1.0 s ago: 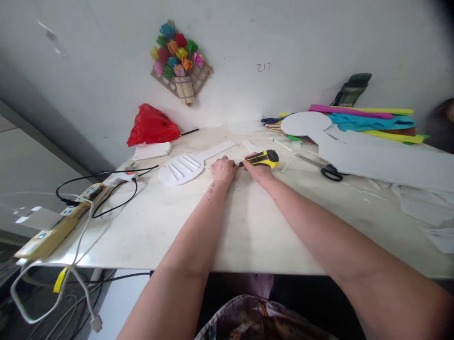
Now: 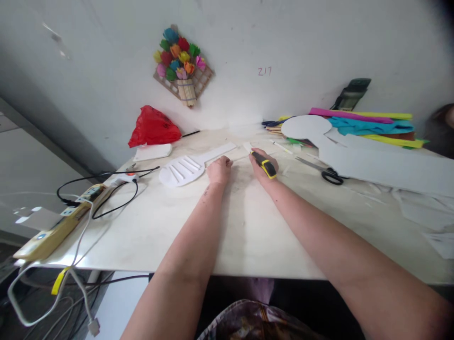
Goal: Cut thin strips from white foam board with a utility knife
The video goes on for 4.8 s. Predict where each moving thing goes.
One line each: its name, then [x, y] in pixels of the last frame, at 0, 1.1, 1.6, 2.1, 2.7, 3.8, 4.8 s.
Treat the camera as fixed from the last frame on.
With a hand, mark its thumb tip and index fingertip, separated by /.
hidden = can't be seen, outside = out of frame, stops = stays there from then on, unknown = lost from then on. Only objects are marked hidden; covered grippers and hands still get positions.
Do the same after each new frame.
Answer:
left hand: [231, 163]/[230, 164] [236, 161]/[234, 163] [240, 162]/[236, 165] [239, 163]/[237, 165] [237, 164]/[234, 168] [239, 153]/[234, 158] [240, 156]/[237, 157]

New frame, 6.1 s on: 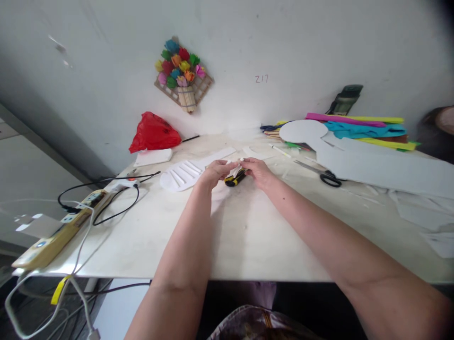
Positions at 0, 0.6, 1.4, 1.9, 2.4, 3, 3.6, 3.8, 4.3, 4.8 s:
thin white foam strip: [233, 170] [234, 167] [234, 167] [234, 167] [235, 166] [233, 163] [229, 157] [213, 163] hidden hidden
left hand: [240, 162]/[231, 169] [244, 172]/[232, 177] [243, 169]/[235, 176] [243, 169]/[235, 176] [244, 168]/[235, 175] [244, 166]/[236, 173] [232, 159]/[231, 164] [213, 157]/[215, 161] [219, 168]/[219, 167] [231, 158]/[234, 166]

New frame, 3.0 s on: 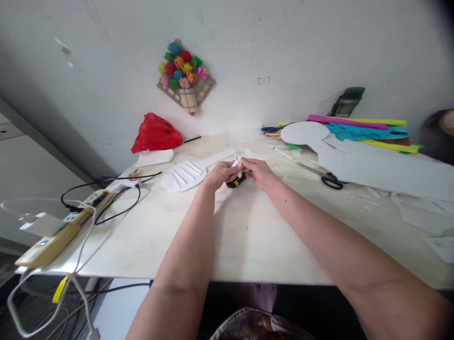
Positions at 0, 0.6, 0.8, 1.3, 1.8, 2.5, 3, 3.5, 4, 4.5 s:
thin white foam strip: [235, 164] [231, 159] [215, 164] hidden hidden hidden hidden hidden hidden hidden
thin white foam strip: [240, 169] [243, 168] [246, 166] [246, 167] [239, 161] [232, 170] [236, 169] [234, 172] [236, 169] [222, 161]
left hand: [245, 168]/[237, 174] [234, 160]/[232, 165] [215, 158]/[216, 162] [221, 169]/[220, 168] [233, 159]/[235, 168] [233, 165]/[233, 168] [240, 165]/[236, 173] [243, 168]/[237, 175] [241, 170]/[237, 175] [223, 162]/[223, 164]
right hand: [240, 161]/[238, 162] [243, 159]/[241, 161] [246, 157]/[245, 160] [245, 158]/[245, 160] [242, 157]/[241, 158] [232, 173]/[226, 172] [244, 155]/[242, 161] [239, 160]/[242, 168] [238, 161]/[242, 169] [247, 176]/[236, 169]

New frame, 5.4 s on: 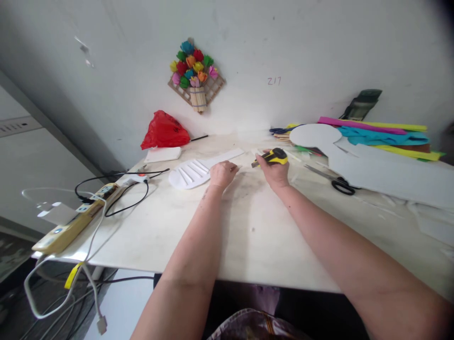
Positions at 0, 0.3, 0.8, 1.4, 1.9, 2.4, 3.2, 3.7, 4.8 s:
yellow and black utility knife: [271, 158] [278, 156] [274, 159] [272, 160] [273, 163] [273, 165] [274, 166] [272, 167] [267, 170]
left hand: [237, 168]/[235, 169] [241, 178]/[241, 177] [245, 172]/[244, 174] [245, 167]/[244, 171] [242, 174]/[243, 174] [241, 176]/[242, 177] [241, 176]/[241, 175] stops
right hand: [258, 155]/[264, 154] [265, 151]/[269, 157] [260, 158]/[265, 159] [259, 163]/[261, 164] [258, 162]/[258, 161] [257, 164]/[259, 164] [254, 165]/[255, 163] [252, 166]/[254, 163] [250, 170]/[252, 166]

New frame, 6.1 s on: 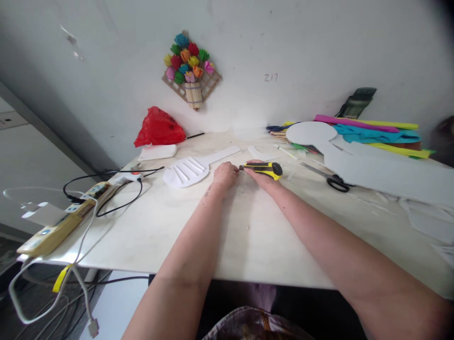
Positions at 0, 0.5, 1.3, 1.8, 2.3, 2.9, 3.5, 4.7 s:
yellow and black utility knife: [262, 169] [263, 169] [262, 168] [261, 169] [264, 170] [250, 179] stops
thin white foam strip: hidden hidden hidden hidden hidden [232, 171] [232, 163] [242, 165]
left hand: [237, 173]/[238, 171] [236, 173]/[238, 172] [237, 173]/[238, 171] [237, 173]/[238, 171] [236, 173]/[238, 171] [241, 163]/[241, 161] [238, 158]/[236, 156] [245, 159]/[244, 159]
right hand: [246, 168]/[247, 163] [246, 168]/[247, 163] [246, 169]/[247, 163] [245, 168]/[247, 165] [250, 166]/[251, 160] [255, 173]/[251, 171] [247, 160]/[244, 160] [243, 162]/[243, 159]

